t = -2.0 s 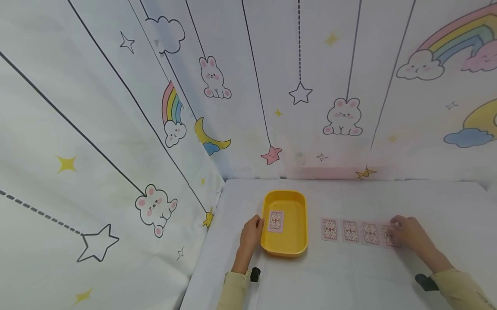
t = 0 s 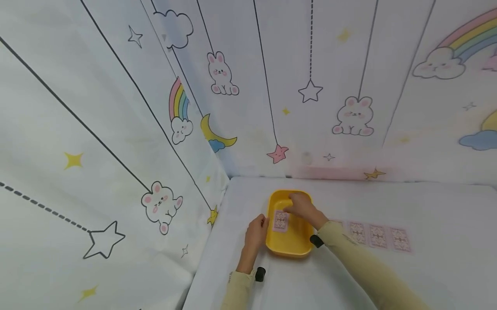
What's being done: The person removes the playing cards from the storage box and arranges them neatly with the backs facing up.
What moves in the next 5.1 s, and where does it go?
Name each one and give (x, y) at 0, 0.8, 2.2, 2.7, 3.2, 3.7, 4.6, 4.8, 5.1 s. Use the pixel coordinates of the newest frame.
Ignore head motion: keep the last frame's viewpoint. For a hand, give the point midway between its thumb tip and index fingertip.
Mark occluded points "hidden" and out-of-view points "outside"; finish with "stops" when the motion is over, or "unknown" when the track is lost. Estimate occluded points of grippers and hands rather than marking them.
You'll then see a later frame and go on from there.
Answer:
pink-backed playing card: (281, 221) (280, 219) (284, 215) (295, 211) (313, 212) (330, 214) (361, 222) (366, 222) (375, 225)
right hand: (288, 205) (283, 218) (292, 206) (301, 203) (316, 203) (335, 207) (364, 213) (369, 214) (380, 217)

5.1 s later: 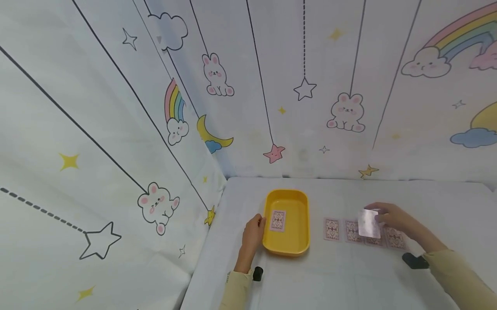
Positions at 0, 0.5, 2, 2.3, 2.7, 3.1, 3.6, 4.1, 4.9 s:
pink-backed playing card: (369, 223) (391, 229) hidden (419, 240) stops
right hand: (374, 216) (395, 221) unknown

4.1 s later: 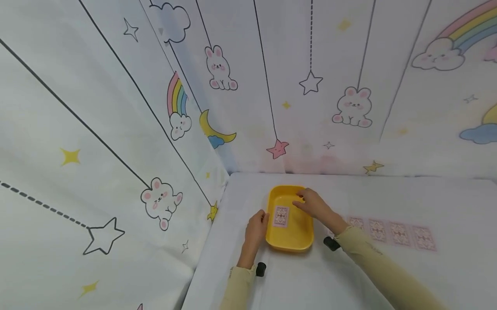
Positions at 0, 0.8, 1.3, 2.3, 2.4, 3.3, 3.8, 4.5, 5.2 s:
pink-backed playing card: (281, 216) (280, 216) (280, 215) (283, 212) (284, 211) (314, 209) (338, 213) (366, 220) (400, 230)
right hand: (297, 200) (283, 215) (284, 217) (289, 205) (290, 204) (320, 201) (343, 204) (372, 211) (408, 220)

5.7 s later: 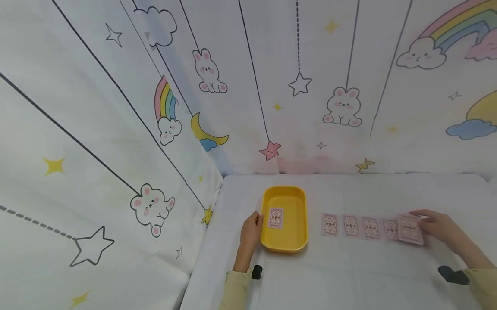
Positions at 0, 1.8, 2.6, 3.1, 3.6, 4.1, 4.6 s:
pink-backed playing card: (410, 229) hidden (442, 238) stops

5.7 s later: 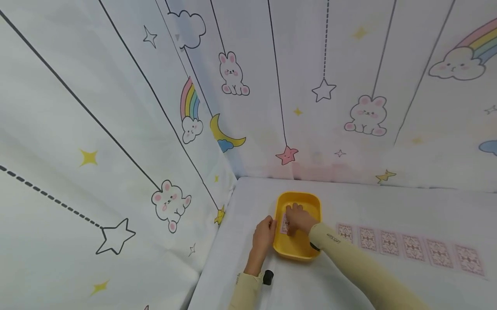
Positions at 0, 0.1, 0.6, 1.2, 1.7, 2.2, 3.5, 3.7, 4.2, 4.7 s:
pink-backed playing card: (287, 224) (287, 224) (287, 225) (288, 222) (292, 218) (302, 217) (357, 224) (367, 227) (392, 234) (423, 244)
right hand: (291, 223) (291, 222) (291, 222) (291, 214) (297, 212) (309, 211) (362, 216) (372, 218) (399, 226) (430, 232)

